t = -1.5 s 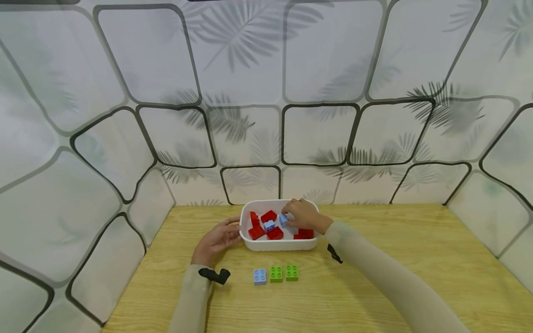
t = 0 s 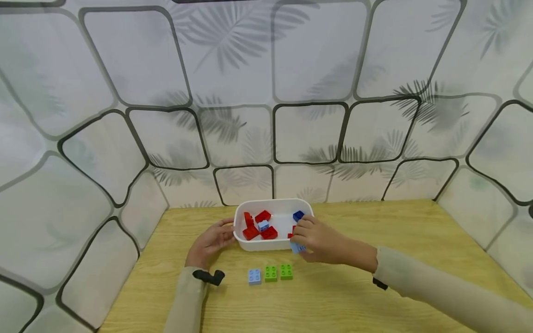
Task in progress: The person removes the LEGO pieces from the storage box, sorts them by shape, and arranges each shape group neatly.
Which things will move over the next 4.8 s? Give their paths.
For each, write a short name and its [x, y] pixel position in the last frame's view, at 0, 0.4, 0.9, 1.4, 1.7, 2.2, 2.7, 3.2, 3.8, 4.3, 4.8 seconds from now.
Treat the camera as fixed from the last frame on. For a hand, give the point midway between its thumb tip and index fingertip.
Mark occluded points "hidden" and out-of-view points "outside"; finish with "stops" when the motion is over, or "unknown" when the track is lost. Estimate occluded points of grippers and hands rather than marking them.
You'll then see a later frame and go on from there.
light blue square brick: [297, 247] [302, 262] [304, 269] stops
right hand: [295, 247] [299, 261] [301, 269] [296, 269] [295, 269] [294, 270] [292, 263] [287, 235] [293, 216] stops

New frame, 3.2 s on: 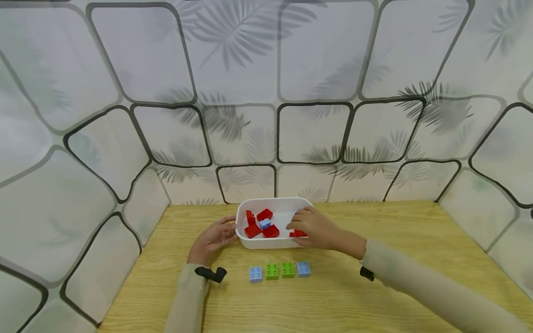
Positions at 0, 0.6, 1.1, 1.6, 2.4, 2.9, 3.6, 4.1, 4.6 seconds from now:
dark blue square brick: [301, 216] [300, 216] [299, 217] [298, 217] [298, 218] [298, 219] [297, 216] [305, 228] [319, 254]
right hand: [290, 235] [296, 216] [297, 217] [296, 218] [297, 219] [296, 219] [292, 217] [302, 229] [315, 253]

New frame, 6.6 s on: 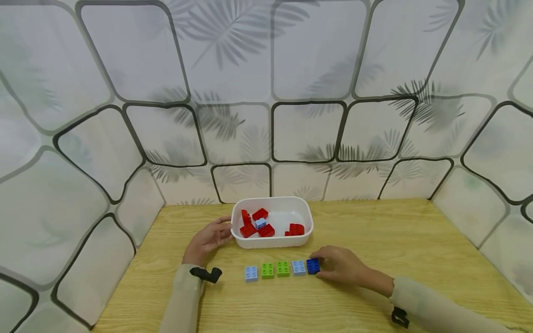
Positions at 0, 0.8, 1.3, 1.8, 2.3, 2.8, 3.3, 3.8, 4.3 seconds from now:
right hand: [313, 266] [312, 267] [306, 252] [275, 219] [260, 218] [257, 222] [258, 221] [262, 219] [262, 216]

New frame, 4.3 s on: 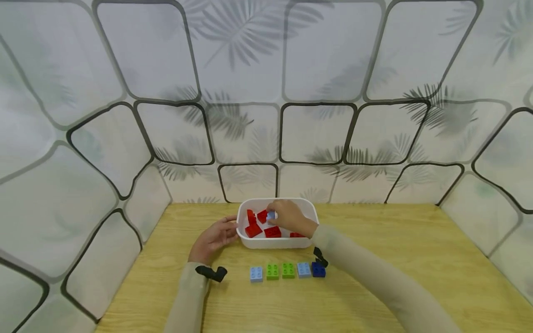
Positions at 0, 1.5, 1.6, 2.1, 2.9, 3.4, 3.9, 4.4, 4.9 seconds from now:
light blue square brick: [272, 216] [325, 251] [327, 255] [331, 261] [338, 267] [336, 268] stops
right hand: [268, 217] [323, 253] [325, 256] [329, 260] [339, 266] [337, 267] [333, 267] [334, 264] [327, 246]

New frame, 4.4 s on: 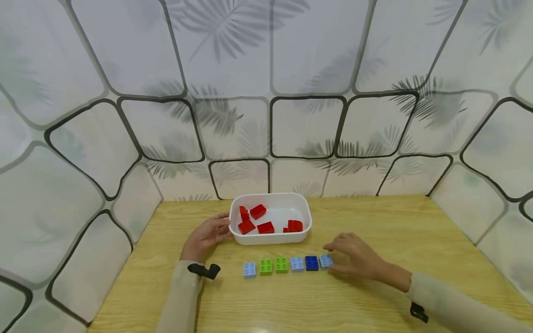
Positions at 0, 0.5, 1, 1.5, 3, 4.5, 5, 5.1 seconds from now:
right hand: [326, 258] [319, 240] [309, 228] [298, 216] [291, 224] [287, 222] stops

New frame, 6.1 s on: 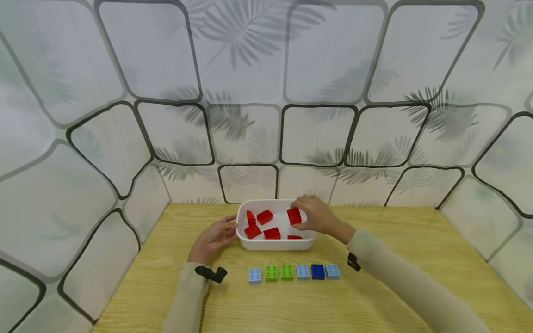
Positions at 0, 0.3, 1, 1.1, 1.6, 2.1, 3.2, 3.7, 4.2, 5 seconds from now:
red curved brick: [294, 216] [294, 217] [280, 245] [276, 250] [269, 273] [262, 288] [259, 298] stops
right hand: [291, 218] [291, 219] [277, 246] [273, 251] [264, 273] [257, 290] [252, 298] [251, 298] [250, 298] [260, 256]

